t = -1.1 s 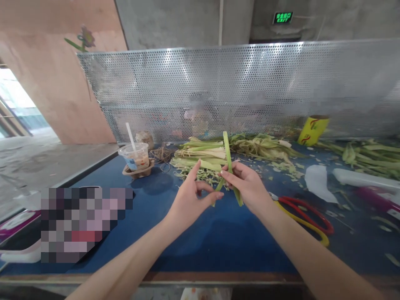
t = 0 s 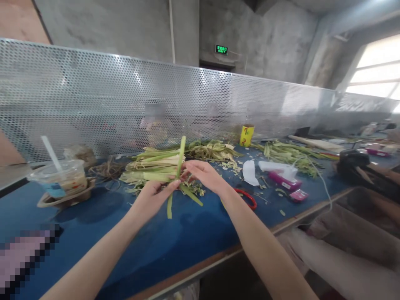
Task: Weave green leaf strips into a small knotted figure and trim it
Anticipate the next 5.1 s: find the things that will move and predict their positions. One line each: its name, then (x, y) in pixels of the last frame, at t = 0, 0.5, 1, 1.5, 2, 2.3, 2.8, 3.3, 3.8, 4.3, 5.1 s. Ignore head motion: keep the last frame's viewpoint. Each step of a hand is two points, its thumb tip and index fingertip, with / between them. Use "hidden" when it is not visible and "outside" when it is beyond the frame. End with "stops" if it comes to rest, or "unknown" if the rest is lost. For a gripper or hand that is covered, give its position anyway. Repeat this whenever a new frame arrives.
knotted green leaf strips: (177, 179) (165, 185) (168, 186) (180, 190) (174, 186) (172, 183) (165, 188) (168, 186) (174, 183) (174, 184) (170, 188)
left hand: (182, 181)/(185, 180) (175, 181)/(168, 193) (172, 186)/(170, 193) (182, 198)/(185, 192) (180, 190)/(181, 189) (175, 184)/(177, 183) (176, 189)/(175, 188) (175, 190)/(174, 186) (173, 190)/(157, 172) (166, 191)/(170, 191) (168, 180)/(170, 186)
right hand: (183, 170)/(175, 171) (177, 188)/(175, 191) (189, 181)/(186, 185) (180, 180)/(176, 187) (171, 182)/(176, 183) (174, 173)/(170, 176) (179, 188)/(174, 193) (178, 190)/(174, 190) (172, 191)/(170, 188) (168, 194)/(172, 187) (167, 187)/(173, 193)

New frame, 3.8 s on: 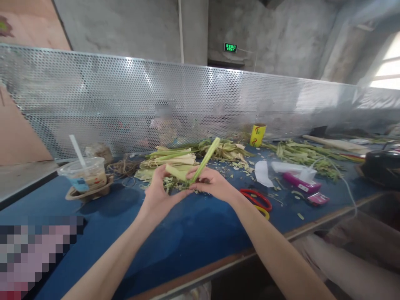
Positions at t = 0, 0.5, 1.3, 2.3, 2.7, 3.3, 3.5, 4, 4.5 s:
knotted green leaf strips: (189, 181) (189, 182) (186, 185) (182, 186) (191, 184) (189, 180) (189, 181) (189, 187) (192, 191)
left hand: (189, 187)/(173, 170) (182, 189)/(185, 188) (184, 178)/(185, 183) (179, 173)/(179, 175) (188, 187)/(186, 187) (187, 194)/(183, 175) (186, 195)/(175, 163) (193, 195)/(194, 186) (187, 198)/(196, 196)
right hand: (188, 188)/(186, 185) (185, 191)/(188, 184) (184, 184)/(189, 190) (175, 193)/(181, 190) (184, 188)/(190, 185) (190, 176)/(186, 172) (197, 171)/(186, 159) (191, 176)/(180, 162) (196, 177)/(184, 182)

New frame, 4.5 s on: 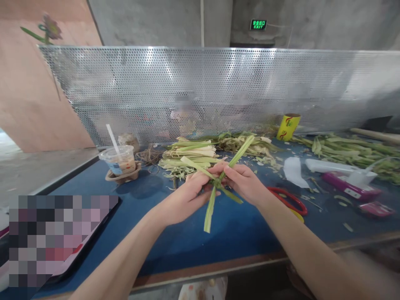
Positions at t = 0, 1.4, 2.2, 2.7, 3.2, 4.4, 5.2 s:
knotted green leaf strips: (217, 182) (204, 175) (209, 179) (213, 182) (216, 174) (214, 181) (208, 174)
left hand: (212, 189)/(221, 187) (214, 176)/(213, 179) (205, 170)/(213, 191) (220, 193)/(224, 181) (223, 183)/(231, 175) (219, 188)/(216, 196) (215, 192)/(214, 174)
right hand: (223, 168)/(208, 172) (211, 188)/(209, 182) (219, 186)/(213, 187) (217, 188)/(206, 175) (218, 177)/(216, 162) (217, 178)/(207, 178) (219, 176)/(213, 172)

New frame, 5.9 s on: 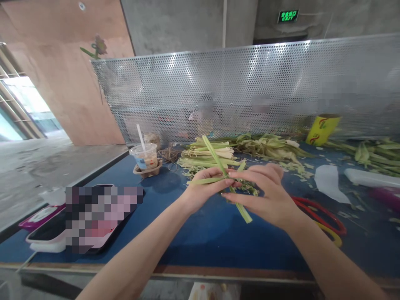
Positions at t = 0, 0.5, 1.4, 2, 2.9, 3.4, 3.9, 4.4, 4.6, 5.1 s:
knotted green leaf strips: (227, 178) (228, 182) (229, 179) (225, 182) (235, 185) (232, 186) (228, 186) (236, 192) stops
left hand: (234, 181)/(236, 173) (233, 189)/(236, 177) (233, 185)/(228, 175) (229, 188)/(228, 187) (238, 191)/(240, 200) (238, 186)/(240, 197) (241, 203)/(236, 210) (233, 179)/(238, 208) (235, 183)/(244, 205) (238, 209)/(240, 210)
right hand: (235, 194)/(227, 195) (240, 181)/(240, 184) (238, 180)/(233, 161) (246, 189)/(232, 191) (232, 188)/(232, 172) (255, 184)/(241, 172) (236, 190)/(219, 190) (239, 185)/(226, 177) (243, 187)/(233, 182) (246, 192)/(231, 194)

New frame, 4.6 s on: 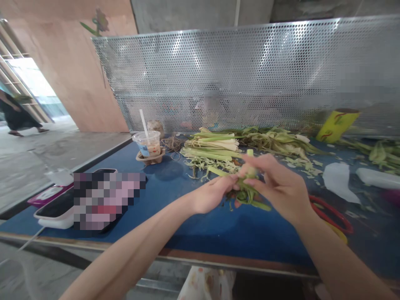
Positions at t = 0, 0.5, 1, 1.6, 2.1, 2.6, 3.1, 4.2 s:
knotted green leaf strips: (244, 185) (243, 183) (244, 180) (244, 183) (242, 183) (241, 187) (244, 195) (245, 192)
left hand: (240, 174)/(247, 197) (241, 201)/(244, 202) (245, 192)/(241, 201) (241, 195)/(246, 203) (244, 199)/(252, 197) (245, 203)/(244, 207) (247, 217)/(235, 215) (253, 211)/(237, 215)
right hand: (249, 178)/(239, 173) (252, 184)/(236, 185) (258, 184)/(246, 187) (256, 188)/(247, 196) (254, 187)/(249, 194) (252, 193)/(247, 200) (253, 196)/(247, 199) (253, 194)/(246, 182)

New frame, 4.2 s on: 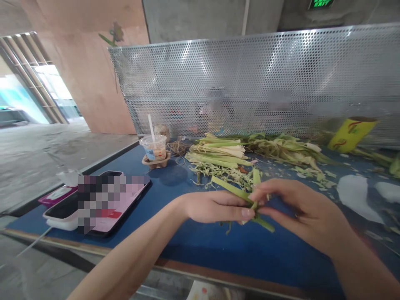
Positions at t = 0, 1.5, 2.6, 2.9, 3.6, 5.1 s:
knotted green leaf strips: (254, 204) (261, 177) (256, 176) (255, 177) (249, 180) (238, 182)
left hand: (263, 227)/(245, 229) (247, 192)/(233, 195) (230, 164)/(225, 173) (253, 187)/(242, 174) (254, 195)/(254, 174) (247, 185)/(239, 190)
right hand: (263, 207)/(255, 194) (247, 181)/(247, 179) (253, 174)/(247, 180) (248, 180)/(242, 177) (253, 176)/(249, 172) (255, 198)/(274, 215)

